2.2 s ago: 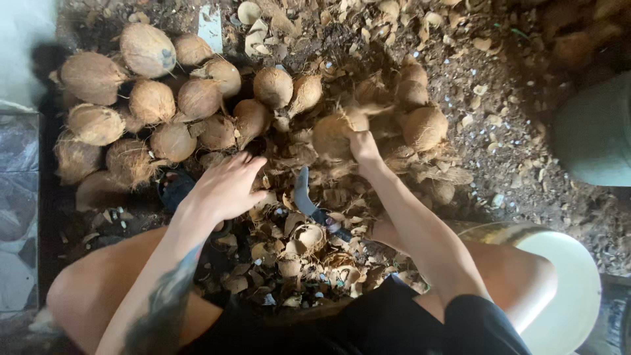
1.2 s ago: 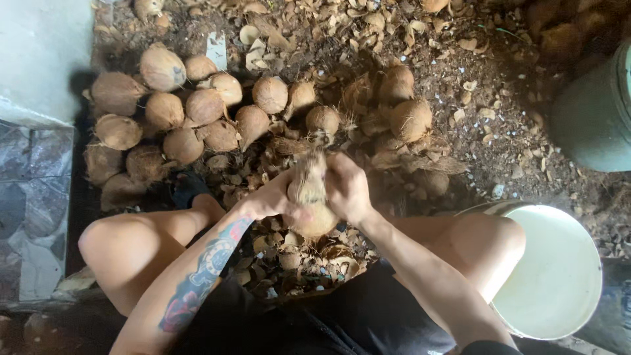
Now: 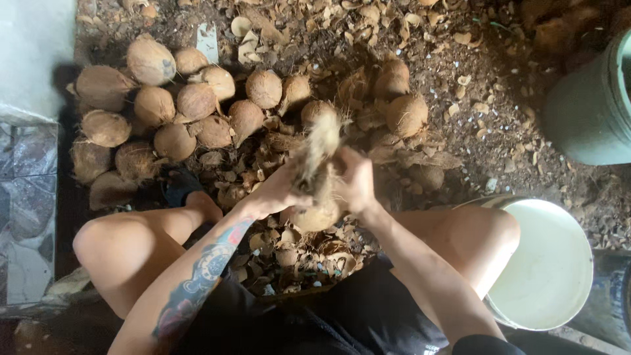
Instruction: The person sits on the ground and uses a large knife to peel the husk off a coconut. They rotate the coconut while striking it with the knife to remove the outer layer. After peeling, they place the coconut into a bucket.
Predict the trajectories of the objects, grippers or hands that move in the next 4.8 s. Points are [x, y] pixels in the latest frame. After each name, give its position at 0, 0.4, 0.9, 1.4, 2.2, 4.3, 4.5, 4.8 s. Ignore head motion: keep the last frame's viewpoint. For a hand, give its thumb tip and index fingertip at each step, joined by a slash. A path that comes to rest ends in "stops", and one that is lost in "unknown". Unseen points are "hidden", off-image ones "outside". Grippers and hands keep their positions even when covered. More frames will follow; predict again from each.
brown coconut: [317, 204] [315, 212] [302, 224] [316, 213] [323, 191] [243, 192] [243, 196] [248, 202]
large curved knife with black handle: [299, 164] [299, 164] [299, 164] [299, 164] hidden [335, 225] [297, 259] [297, 253]
tuft of fibrous coconut husk: hidden hidden hidden [329, 151] [379, 132] hidden hidden hidden
left hand: [320, 211]/[317, 157] [321, 177]/[331, 193] [313, 200]/[330, 202] [330, 238]/[324, 202] [323, 208]/[316, 172] [213, 185]/[236, 176] [219, 186]/[240, 183] [228, 187]/[240, 185]
right hand: [313, 170]/[316, 166] [397, 153]/[397, 144] [301, 223]/[302, 200] [323, 168]/[323, 161] [377, 140]/[380, 159] [291, 304]/[291, 296] [299, 289]/[323, 299] [290, 318]/[292, 329]

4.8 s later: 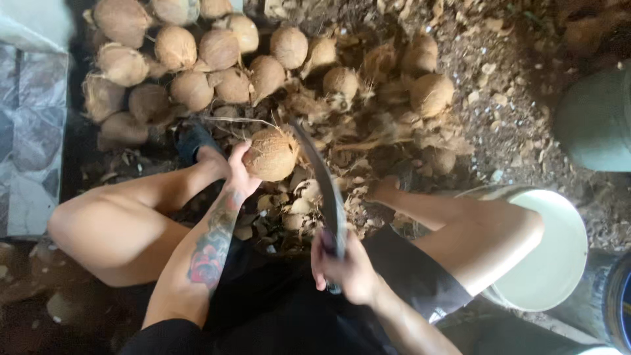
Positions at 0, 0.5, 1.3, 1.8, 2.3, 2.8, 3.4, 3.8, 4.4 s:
brown coconut: [270, 154] [274, 155] [328, 149] [309, 141] [527, 112] [587, 208] [555, 229] [545, 232] [544, 234]
large curved knife with black handle: [330, 202] [329, 195] [375, 200] [368, 189] outside outside [591, 327] [586, 339] [584, 343]
left hand: [253, 136]/[263, 137] [250, 144]/[264, 145] [317, 123]/[329, 129] [293, 119]/[301, 125] [531, 67]/[544, 85] [617, 184]/[598, 197] [573, 228]/[573, 221] [553, 246]/[561, 226] [552, 248]/[562, 228]
right hand: [315, 262]/[317, 271] [326, 232]/[327, 242] [352, 237]/[361, 258] [369, 238]/[377, 248] [552, 338]/[552, 343] outside outside outside outside

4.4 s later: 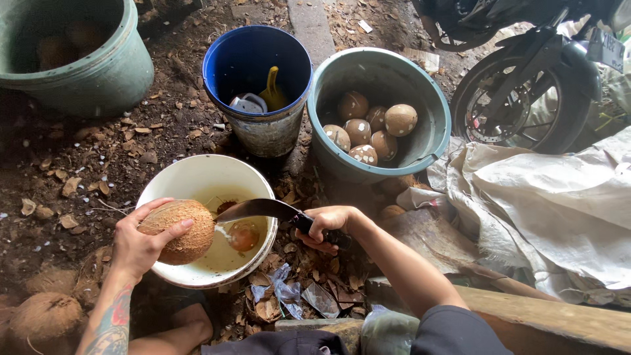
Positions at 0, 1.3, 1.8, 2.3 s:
brown coconut: [178, 232] [179, 223] [171, 212] [168, 215]
left hand: [190, 229]/[173, 206] [206, 233]/[175, 198] [202, 227]/[176, 192] [197, 232]/[173, 195]

